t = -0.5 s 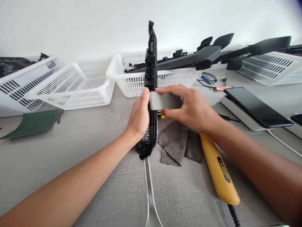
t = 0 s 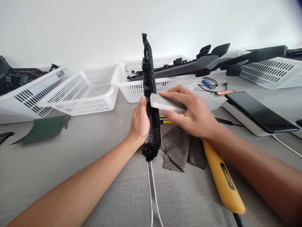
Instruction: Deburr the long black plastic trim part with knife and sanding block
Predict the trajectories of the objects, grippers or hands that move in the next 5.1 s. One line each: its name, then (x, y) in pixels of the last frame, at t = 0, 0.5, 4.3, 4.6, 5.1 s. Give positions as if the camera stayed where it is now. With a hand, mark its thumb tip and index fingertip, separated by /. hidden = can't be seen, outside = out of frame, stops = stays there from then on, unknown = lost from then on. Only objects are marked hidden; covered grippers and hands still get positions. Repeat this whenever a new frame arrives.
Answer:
long black plastic trim part: (151, 93) (158, 92) hidden (152, 94) (153, 96)
grey-white sanding block: (167, 104) (168, 118) (158, 119) (163, 115) (166, 119)
left hand: (144, 94)/(154, 105) (152, 92)/(153, 117) unknown
right hand: (163, 111)/(158, 105) (159, 116)/(171, 123) (151, 129)/(158, 119) (157, 122)/(150, 109) (160, 125)/(154, 112)

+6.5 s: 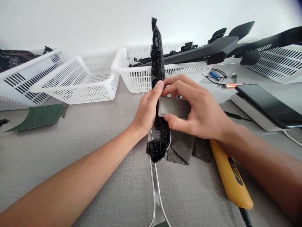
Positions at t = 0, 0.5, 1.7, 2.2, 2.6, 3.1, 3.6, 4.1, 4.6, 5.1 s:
long black plastic trim part: (158, 79) (159, 78) (163, 87) (163, 80) (172, 67) (158, 65) (155, 74) (157, 77) (154, 84) (160, 92)
grey-white sanding block: (174, 108) (175, 107) (179, 99) (177, 96) (182, 86) (185, 90) (171, 103) (172, 101) (171, 113) (173, 121)
left hand: (161, 78)/(165, 96) (161, 79)/(167, 93) (160, 79)/(166, 95) (166, 83)/(168, 97) (173, 103)/(173, 96) (164, 87)/(160, 87) (155, 91)/(162, 100) (160, 99)/(168, 89) (155, 97)/(157, 97) (155, 104)/(153, 105)
right hand: (166, 116)/(161, 102) (164, 114)/(161, 101) (166, 106)/(164, 92) (163, 103)/(161, 84) (173, 92)/(175, 73) (178, 85)/(178, 92) (161, 92)/(163, 105) (163, 91)/(166, 106) (163, 108)/(167, 101) (173, 114)/(172, 108)

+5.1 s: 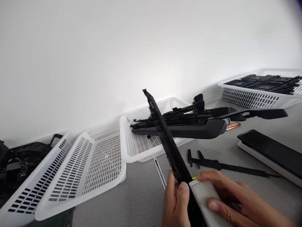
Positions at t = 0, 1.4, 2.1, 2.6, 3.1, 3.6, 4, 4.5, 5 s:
long black plastic trim part: (175, 156) (178, 151) (175, 139) (181, 146) (181, 146) (178, 134) (178, 136) (179, 139) (177, 138)
grey-white sanding block: (210, 205) (217, 201) (221, 198) (222, 200) (220, 191) (218, 192) (218, 193) (219, 199) (221, 208)
left hand: (180, 182)/(172, 171) (183, 176)/(188, 170) (197, 183)/(200, 177) (190, 178)/(200, 196) (190, 178)/(198, 194) (192, 177)/(202, 185) (192, 179)/(203, 184) (193, 180)/(202, 187) (190, 178)/(200, 182)
right hand: (207, 197)/(197, 179) (209, 196)/(195, 178) (217, 205)/(199, 184) (219, 202)/(204, 191) (218, 195)/(207, 185) (220, 198)/(205, 188) (219, 199)/(204, 188) (223, 202)/(209, 198) (225, 212)/(210, 209)

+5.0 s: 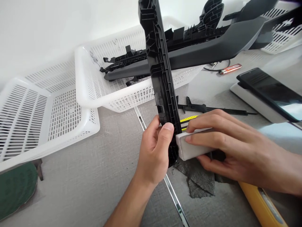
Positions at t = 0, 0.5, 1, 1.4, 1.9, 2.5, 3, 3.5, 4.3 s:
long black plastic trim part: (160, 69) (156, 71) (157, 62) (160, 68) (164, 67) (164, 62) (166, 60) (166, 61) (171, 61)
grey-white sanding block: (197, 144) (195, 137) (192, 127) (196, 128) (194, 121) (197, 118) (191, 123) (200, 137) (206, 117)
left hand: (171, 121)/(181, 124) (169, 124)/(178, 126) (164, 116)/(168, 125) (166, 117)/(171, 123) (171, 118)/(175, 121) (172, 117)/(178, 116) (170, 117)/(179, 115) (171, 118)/(179, 120) (175, 121)/(181, 120)
right hand: (200, 146)/(187, 147) (196, 141)/(182, 139) (195, 131)/(178, 123) (201, 130)/(182, 125) (195, 128)/(179, 116) (197, 126)/(182, 114) (194, 130)/(174, 121) (202, 129)/(183, 125) (213, 100)/(194, 104)

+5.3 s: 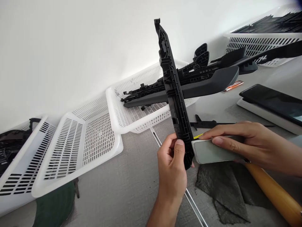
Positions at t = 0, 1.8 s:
long black plastic trim part: (175, 95) (171, 102)
grey-white sanding block: (217, 150) (208, 157)
left hand: (183, 136)/(190, 140) (162, 141)/(187, 130)
right hand: (208, 139)/(199, 141) (230, 187)/(196, 174)

